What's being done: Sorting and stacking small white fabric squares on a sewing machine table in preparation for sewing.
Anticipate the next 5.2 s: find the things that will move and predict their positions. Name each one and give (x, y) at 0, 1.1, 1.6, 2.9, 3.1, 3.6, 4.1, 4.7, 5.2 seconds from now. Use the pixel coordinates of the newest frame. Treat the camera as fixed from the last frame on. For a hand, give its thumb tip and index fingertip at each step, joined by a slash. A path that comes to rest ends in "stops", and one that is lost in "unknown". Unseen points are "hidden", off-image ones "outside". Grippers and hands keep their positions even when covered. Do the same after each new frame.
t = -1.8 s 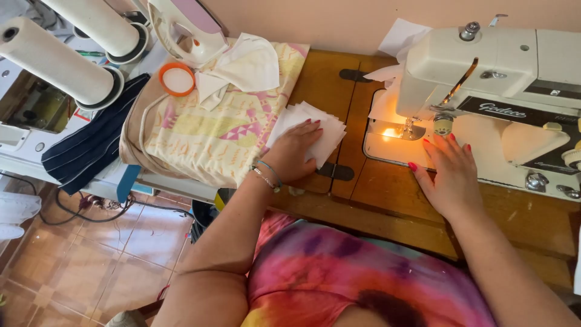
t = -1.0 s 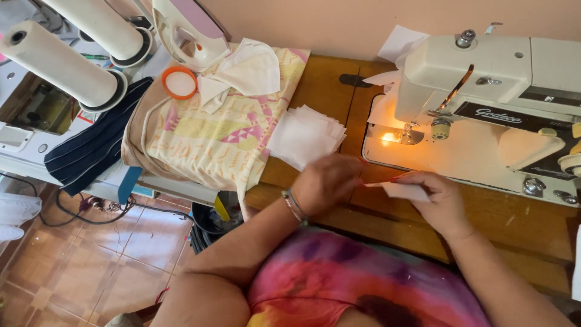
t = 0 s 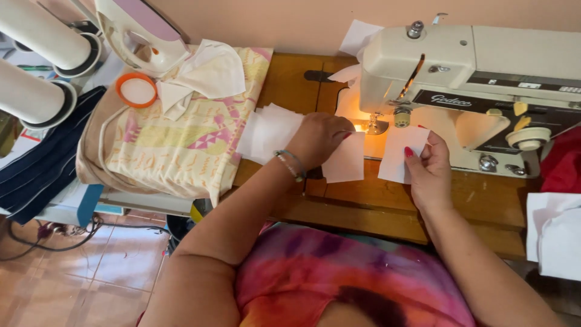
white fabric square: (403, 154) (385, 153) (384, 151) (386, 141) (387, 139) (387, 135) (388, 135) (388, 133) (388, 128)
white fabric square: (345, 157) (353, 143) (352, 139) (353, 134) (353, 131) (354, 129) (352, 130) (352, 126) (352, 120)
left hand: (346, 131)/(350, 130) (359, 154)/(367, 139) (367, 159)/(368, 137) (361, 152)/(366, 138) (351, 159)/(363, 143) (355, 144)/(362, 142) (358, 149)/(358, 157) (361, 157)/(364, 148) (363, 157)/(364, 137)
right hand: (411, 151)/(421, 135) (384, 152)/(380, 136) (374, 157)/(376, 141) (375, 152)/(377, 137) (372, 165)/(374, 143) (371, 158)/(375, 144) (381, 157)/(373, 154) (376, 159)/(371, 150) (374, 159)/(374, 144)

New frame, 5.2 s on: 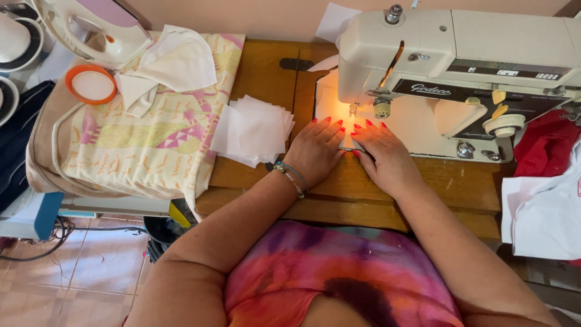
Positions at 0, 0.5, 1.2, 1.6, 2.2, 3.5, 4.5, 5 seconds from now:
white fabric square: (332, 112) (332, 103) (331, 93) (328, 71) stops
white fabric square: hidden hidden hidden (251, 126) (334, 164) (351, 167) (381, 139) (377, 139)
white fabric square: hidden hidden hidden hidden (248, 130) (248, 131) (330, 131) (330, 134)
left hand: (345, 150)/(345, 130) (345, 152)/(345, 125) (343, 153)/(343, 128) (272, 157)/(266, 131) (340, 206)/(345, 190) (229, 128)/(221, 125) (349, 144)/(351, 130) (351, 147)/(354, 131)
right hand: (356, 152)/(355, 136) (356, 151)/(358, 132) (356, 151)/(359, 132) (356, 155)/(355, 136) (343, 165)/(337, 159) (363, 164)/(366, 155) (395, 134)/(413, 114) (382, 135)/(399, 112)

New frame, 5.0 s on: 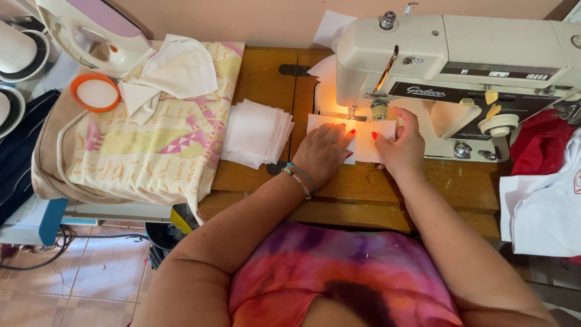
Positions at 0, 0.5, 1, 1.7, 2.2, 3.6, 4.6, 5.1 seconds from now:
white fabric square: (374, 141) (372, 141) (371, 138) (373, 128) (372, 124) hidden hidden hidden
white fabric square: (329, 137) (328, 137) (327, 133) (327, 123) (327, 119) (323, 100) stops
white fabric square: hidden hidden hidden hidden hidden (249, 131) (252, 120) (346, 159)
left hand: (350, 149)/(352, 134) (349, 151)/(350, 135) (350, 148)/(349, 131) (344, 145)/(347, 126) (348, 148)/(345, 126) (316, 135)/(309, 116) (261, 131)/(260, 112) (278, 139)/(260, 117)
right hand: (379, 137)/(395, 114) (353, 146)/(352, 133) (353, 145)/(354, 130) (361, 144)/(359, 131) (359, 142)/(361, 126) (355, 144)/(361, 127) (350, 159)/(346, 148) (365, 148)/(365, 140)

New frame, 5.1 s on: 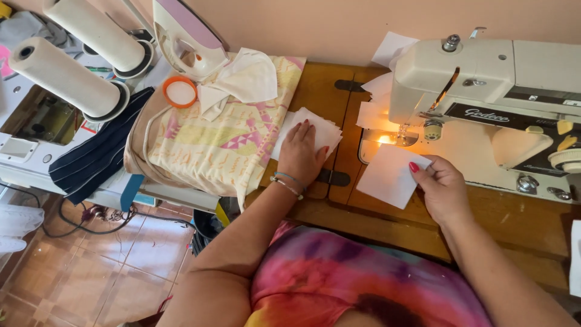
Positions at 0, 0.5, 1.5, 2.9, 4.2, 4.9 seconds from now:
white fabric square: (392, 175) (404, 190) (430, 158) (425, 155) (427, 145) (429, 139)
white fabric square: (309, 134) (309, 137) (372, 153) (370, 145) (372, 133) (372, 125)
left hand: (326, 148)/(313, 126) (326, 145)/(314, 126) (395, 167)/(399, 148) (393, 163)/(398, 144) (388, 163)/(395, 146) (388, 164)/(397, 146)
right hand: (414, 167)/(415, 159) (418, 171)/(416, 171) (403, 174)/(402, 157) (399, 173)/(398, 155) (398, 174)/(402, 156) (401, 173)/(411, 152)

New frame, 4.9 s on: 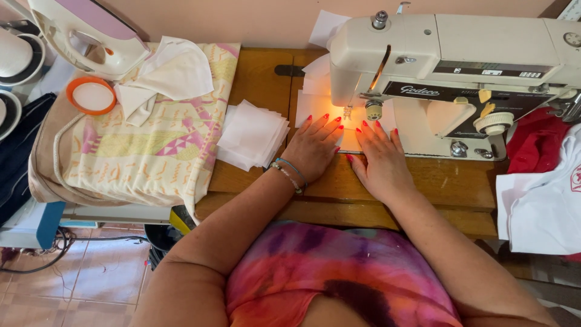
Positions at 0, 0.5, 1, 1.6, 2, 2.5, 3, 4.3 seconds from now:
white fabric square: (318, 111) (315, 99) stops
white fabric square: hidden (252, 132) (252, 131) (354, 149) (371, 147) (365, 132) stops
white fabric square: hidden hidden hidden (252, 131) (280, 113) (320, 138) (318, 136) (320, 130)
left hand: (338, 149)/(344, 129) (322, 144)/(324, 126) (260, 140)/(259, 126) (277, 144)/(261, 117) (283, 129)/(285, 108) (343, 146)/(340, 137) (341, 153)/(343, 125) (345, 147)/(347, 124)
right hand: (351, 157)/(358, 134) (350, 156)/(360, 133) (351, 160)/(357, 137) (367, 152)/(359, 154) (384, 150)/(382, 152) (362, 154)/(358, 133) (346, 158)/(349, 138) (347, 157)/(353, 136)

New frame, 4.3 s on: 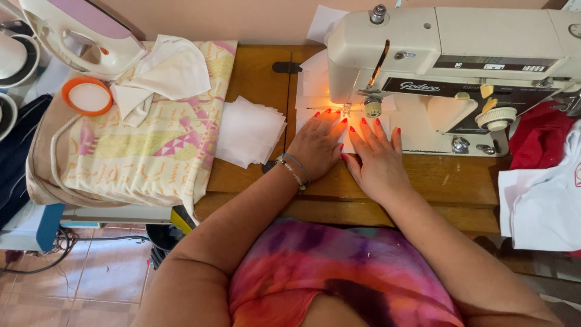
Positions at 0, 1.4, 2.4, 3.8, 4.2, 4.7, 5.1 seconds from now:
white fabric square: (368, 133) (369, 118) (369, 108) hidden hidden hidden hidden
white fabric square: (319, 129) (319, 112) (318, 101) (314, 93) stops
white fabric square: hidden hidden (251, 131) (251, 128) (342, 174) (346, 178) (395, 148)
white fabric square: hidden hidden hidden hidden (243, 136) (252, 130) (316, 136)
left hand: (345, 146)/(346, 122) (340, 148)/(344, 129) (338, 152)/(340, 130) (257, 130)/(259, 121) (303, 154)/(300, 136) (277, 128)/(262, 120) (336, 155)/(336, 140)
right hand: (346, 156)/(352, 134) (346, 157)/(354, 134) (344, 157)/(354, 133) (345, 163)/(347, 141) (354, 164)/(350, 150) (355, 164)/(356, 155) (405, 139)/(412, 138)

